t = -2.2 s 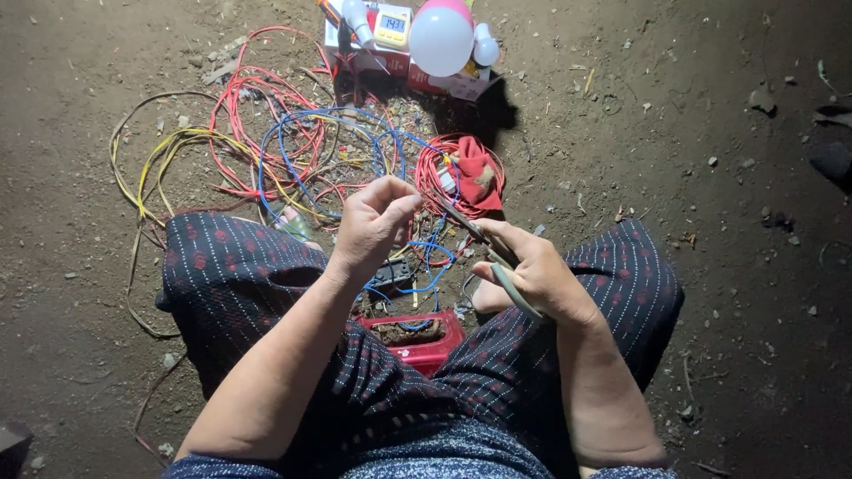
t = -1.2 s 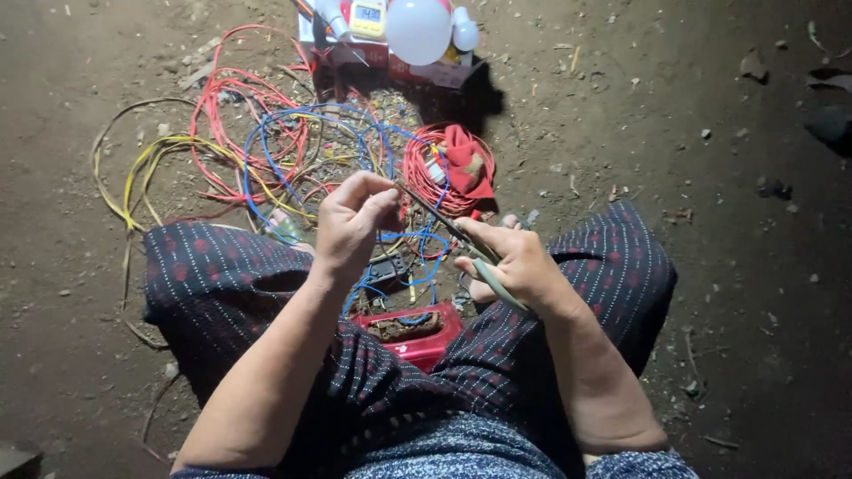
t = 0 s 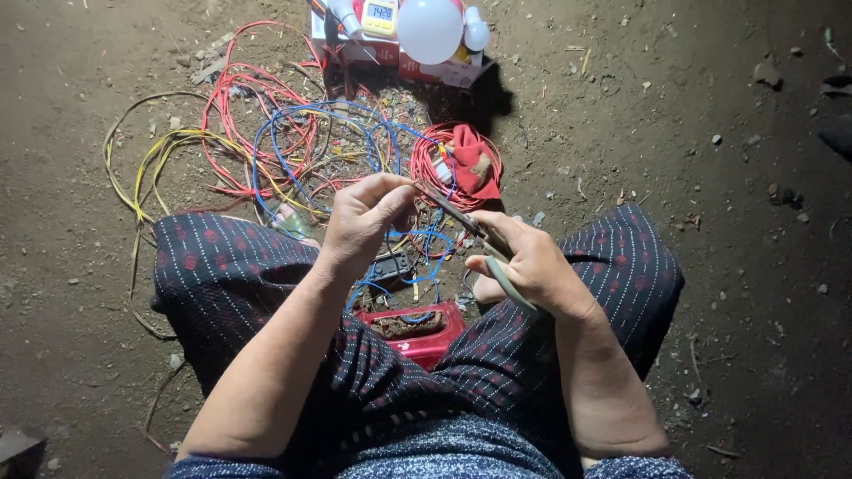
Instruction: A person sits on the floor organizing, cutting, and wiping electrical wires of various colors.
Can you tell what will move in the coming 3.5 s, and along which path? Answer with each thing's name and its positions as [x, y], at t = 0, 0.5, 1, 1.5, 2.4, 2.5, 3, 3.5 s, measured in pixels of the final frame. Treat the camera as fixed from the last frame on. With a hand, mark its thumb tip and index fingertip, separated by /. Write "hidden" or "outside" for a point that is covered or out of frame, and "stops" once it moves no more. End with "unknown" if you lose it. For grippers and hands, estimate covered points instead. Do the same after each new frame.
large metal scissors: [489, 242] [487, 240] [481, 241] [479, 244] [490, 230] [490, 220] [454, 236] [540, 206]
blue wire with black socket: [405, 224] [402, 224] [399, 225] [400, 223] [398, 212] [403, 212] [418, 219] [476, 225]
left hand: [411, 192]/[417, 189] [408, 195]/[411, 190] [405, 197]/[413, 198] [404, 202]/[408, 198] [395, 187]/[394, 170] [399, 186]/[399, 170] [412, 191]/[411, 176] [463, 254]/[469, 235]
right hand: [461, 273]/[463, 222] [465, 268]/[468, 223] [466, 265]/[465, 220] [457, 279]/[461, 222] [460, 273]/[474, 215] [466, 242]/[486, 199] [429, 245]/[446, 202] [503, 229]/[521, 184]

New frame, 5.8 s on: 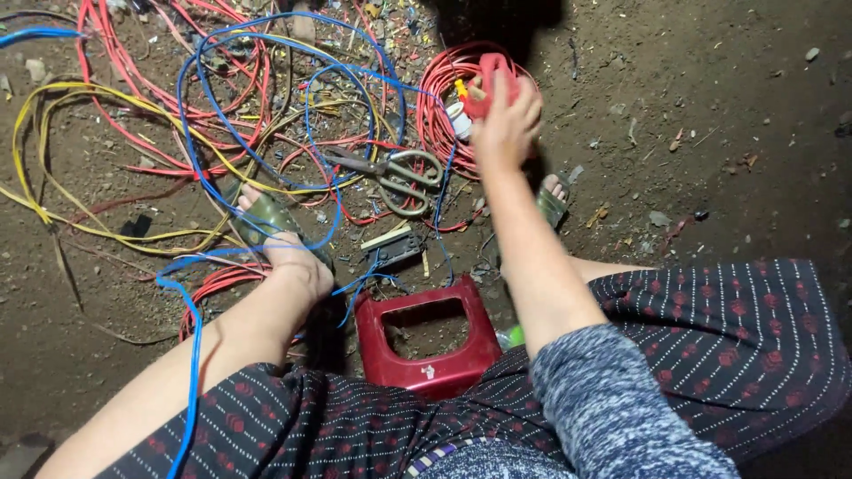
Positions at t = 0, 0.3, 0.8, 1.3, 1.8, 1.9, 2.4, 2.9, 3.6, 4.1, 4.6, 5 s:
blue wire with black socket: [194, 333] [183, 383] [493, 427] outside outside outside outside outside hidden [314, 185] hidden hidden
red cloth rag: [490, 85] [505, 89] outside hidden hidden hidden hidden hidden hidden outside hidden hidden
left hand: [275, 239]/[285, 221] outside [511, 445]/[492, 411] outside outside outside outside unknown
right hand: [482, 116]/[491, 79] [502, 92]/[524, 96] [536, 421]/[512, 361] outside unknown

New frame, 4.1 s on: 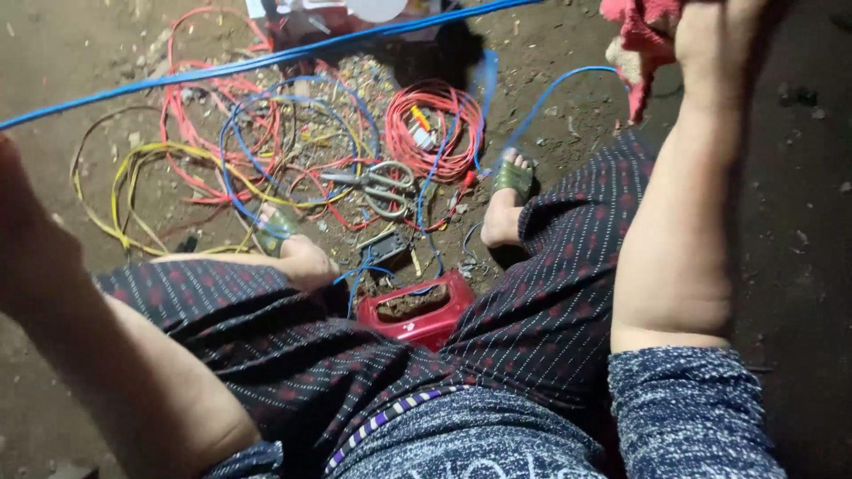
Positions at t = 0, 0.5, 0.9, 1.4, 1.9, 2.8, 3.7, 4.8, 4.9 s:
blue wire with black socket: [280, 57] [333, 50] outside [391, 41] [339, 126] [372, 109] [429, 147] [388, 98] [370, 148]
red cloth rag: [639, 43] [642, 29] [498, 76] [421, 177] [485, 126] [461, 160] [450, 139] [518, 71] [519, 73]
right hand: [645, 6]/outside outside [499, 49]/[499, 53] [410, 154]/[419, 140] [479, 108]/[490, 106] [463, 143]/[480, 137] [446, 112]/[463, 115] [540, 56]/[540, 50] [542, 50]/[546, 50]

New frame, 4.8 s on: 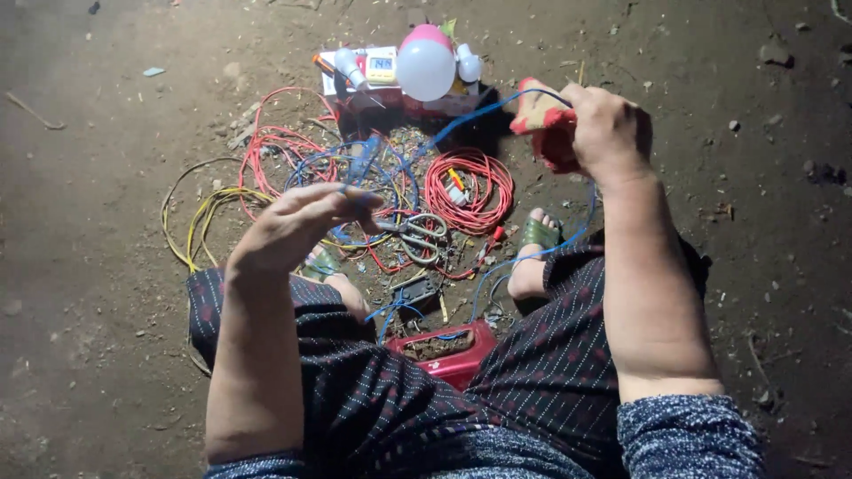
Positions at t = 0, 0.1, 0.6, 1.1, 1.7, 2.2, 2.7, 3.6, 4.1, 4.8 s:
blue wire with black socket: [433, 142] [414, 183] [446, 200] [339, 144] [290, 201] [365, 173] [415, 184] [415, 181] [457, 212] [390, 179]
red cloth rag: [547, 125] [548, 127] [517, 133] [574, 131] [496, 179] [410, 198] [444, 222] [445, 218] [454, 177] [490, 213]
left hand: [341, 205]/[374, 202] [360, 208]/[387, 210] [411, 230]/[413, 246] [161, 185]/[169, 207] [117, 163]/[116, 183] [364, 168]/[381, 189] [410, 182]/[416, 206] [389, 222]/[383, 255] [444, 249]/[433, 286] [288, 224]/[291, 258]
right hand: [567, 114]/[568, 109] [569, 109]/[573, 109] [525, 119]/[537, 113] [605, 119]/[604, 120] [491, 156]/[514, 166] [422, 183]/[428, 182] [442, 204]/[429, 145] [439, 205]/[453, 136] [444, 158]/[466, 161] [480, 190]/[469, 185]

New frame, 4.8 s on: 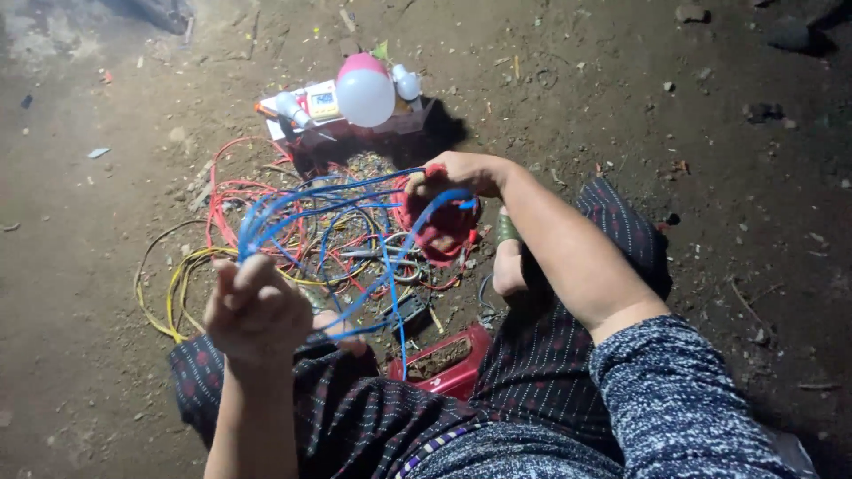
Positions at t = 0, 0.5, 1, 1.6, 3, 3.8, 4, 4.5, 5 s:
blue wire with black socket: [326, 206] [175, 249] [288, 269] [335, 211] [372, 222] [381, 219] [360, 222] [346, 217] [297, 228]
red cloth rag: [441, 216] [469, 224] [368, 230] [413, 179] [358, 187] [441, 176] [450, 187] [449, 188] [474, 224]
left hand: [222, 272]/[232, 302] outside [263, 219]/[275, 210] [313, 205]/[319, 229] [348, 235]/[353, 271] [345, 262]/[339, 275] [311, 258]/[326, 269] [283, 268]/[305, 266] [202, 238]/[219, 242]
right hand: [425, 196]/[415, 194] [462, 210]/[447, 213] [382, 228]/[400, 221] [435, 162]/[432, 163] [374, 156]/[376, 154] [436, 159]/[442, 162] [437, 175]/[435, 172] [432, 190]/[436, 180] [490, 211]/[456, 201]

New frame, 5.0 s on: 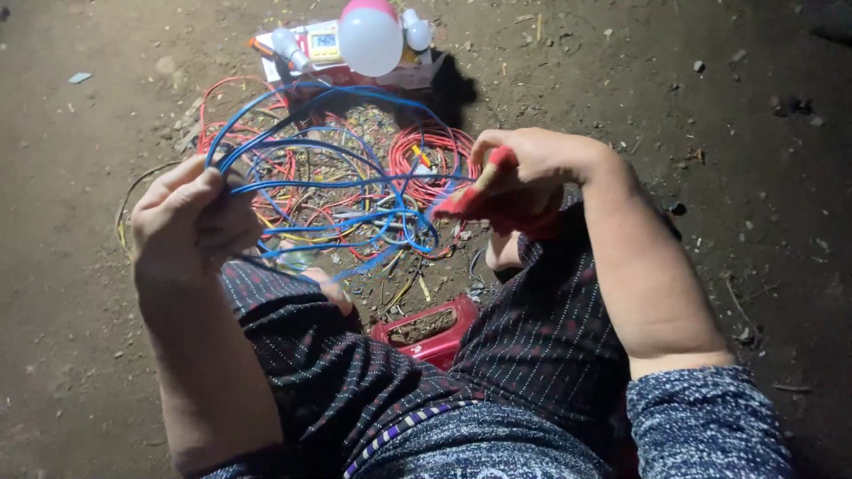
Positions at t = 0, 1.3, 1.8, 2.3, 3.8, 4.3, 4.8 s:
blue wire with black socket: [313, 180] [315, 160] [368, 170] [392, 189] [399, 198] [363, 136] [389, 139]
red cloth rag: [499, 197] [481, 153] [414, 238] [473, 163] [431, 159] [522, 96] [539, 112]
left hand: [209, 178]/[228, 185] [261, 178]/[276, 191] [355, 198]/[365, 201] [341, 230]/[349, 240] [382, 224]/[366, 243] [283, 204]/[281, 184] [355, 171]/[350, 176]
right hand: [519, 185]/[483, 170] [483, 135]/[476, 125] [392, 230]/[388, 215] [468, 161]/[486, 156] [426, 177]/[421, 151] [508, 100]/[502, 90] [502, 163]/[536, 96]

